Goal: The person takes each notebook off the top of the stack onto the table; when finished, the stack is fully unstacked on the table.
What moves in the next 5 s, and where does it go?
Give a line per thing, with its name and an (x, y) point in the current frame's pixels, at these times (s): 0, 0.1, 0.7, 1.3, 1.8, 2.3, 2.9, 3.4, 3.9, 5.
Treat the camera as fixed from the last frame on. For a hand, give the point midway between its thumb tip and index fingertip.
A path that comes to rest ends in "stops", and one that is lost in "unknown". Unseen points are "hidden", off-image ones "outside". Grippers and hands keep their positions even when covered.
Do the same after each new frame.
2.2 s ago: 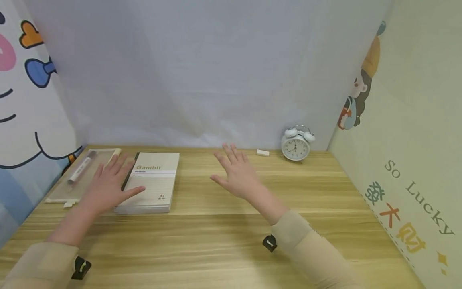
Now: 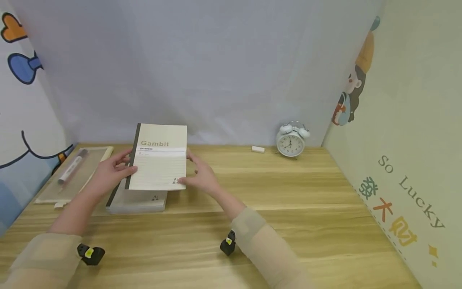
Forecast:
beige Gambit notebook: (159, 156) (163, 155) (188, 164) (199, 176) (198, 182) stops
beige Gambit notebook: (141, 197) (141, 197) (141, 197) (141, 197) (141, 197) (141, 197) (141, 197) (141, 197) (139, 178) (151, 167)
left hand: (138, 156) (142, 155) (168, 163) (182, 183) (182, 188) (171, 178) (142, 172) (128, 175) (129, 177) (135, 165)
right hand: (183, 163) (186, 162) (207, 169) (217, 180) (217, 186) (210, 181) (182, 172) (167, 178) (163, 183) (175, 174)

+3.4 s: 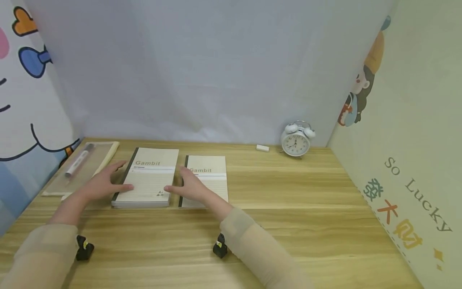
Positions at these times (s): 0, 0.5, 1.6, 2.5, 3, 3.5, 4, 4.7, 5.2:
beige Gambit notebook: (149, 174) (149, 174) (160, 164) (203, 148) (234, 154) (255, 167) (257, 175) (255, 180) (255, 180)
left hand: (134, 171) (135, 172) (141, 161) (180, 148) (212, 154) (232, 167) (236, 174) (235, 183) (234, 180)
right hand: (172, 174) (168, 180) (180, 171) (222, 151) (251, 156) (268, 169) (270, 178) (267, 183) (266, 177)

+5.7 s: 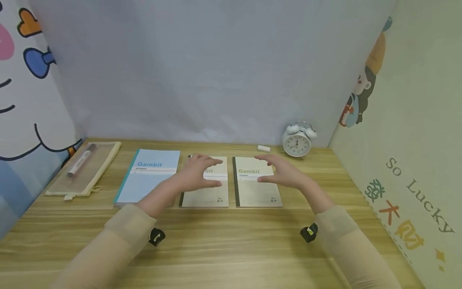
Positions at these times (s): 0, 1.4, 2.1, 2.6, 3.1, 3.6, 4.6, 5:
blue Gambit notebook: (151, 175) (151, 175) (151, 174) (151, 174) (153, 174) (151, 171) (177, 157) (196, 150)
left hand: (220, 170) (142, 165) (137, 171) (138, 172) (141, 174) (138, 172) (154, 155) (171, 149)
right hand: (252, 166) (177, 169) (171, 180) (171, 181) (171, 180) (171, 178) (198, 159) (217, 153)

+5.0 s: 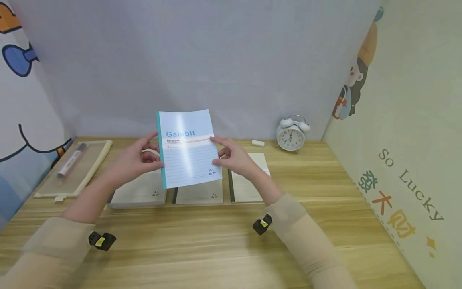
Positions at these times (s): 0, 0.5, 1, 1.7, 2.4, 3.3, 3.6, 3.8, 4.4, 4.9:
blue Gambit notebook: (188, 148) (217, 138) (248, 136) (287, 143) (298, 161) (297, 175) stops
left hand: (163, 146) (190, 141) (219, 139) (256, 146) (270, 161) (275, 181) (276, 184) (276, 183) (278, 184) (278, 180)
right hand: (210, 149) (240, 137) (267, 137) (302, 144) (310, 160) (306, 177) (306, 181) (306, 182) (304, 182) (300, 173)

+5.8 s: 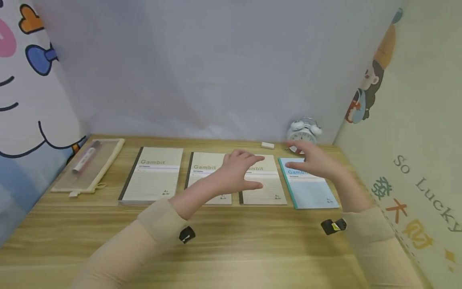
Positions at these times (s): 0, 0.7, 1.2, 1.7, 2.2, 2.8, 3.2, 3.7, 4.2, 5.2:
beige Gambit notebook: (154, 173) (154, 173) (154, 173) (154, 173) (154, 173) (155, 172) (155, 173) (156, 170) (157, 165) (149, 186)
left hand: (259, 170) (195, 158) (165, 156) (148, 159) (144, 167) (141, 169) (141, 169) (140, 162) (140, 158) (133, 174)
right hand: (278, 153) (238, 146) (204, 152) (182, 166) (175, 174) (173, 177) (174, 177) (177, 173) (181, 163) (175, 178)

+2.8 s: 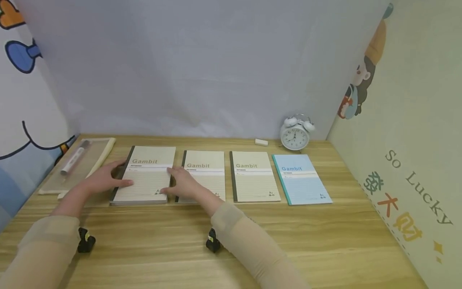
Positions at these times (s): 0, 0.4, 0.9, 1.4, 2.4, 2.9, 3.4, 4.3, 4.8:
beige Gambit notebook: (147, 172) (147, 172) (148, 169) (148, 165) (139, 186) (131, 223) (127, 242) (125, 248) (126, 246)
left hand: (132, 169) (133, 169) (131, 162) (131, 157) (123, 174) (119, 200) (116, 218) (116, 225) (123, 203)
right hand: (165, 177) (166, 177) (170, 172) (173, 162) (167, 178) (161, 210) (156, 228) (153, 232) (154, 206)

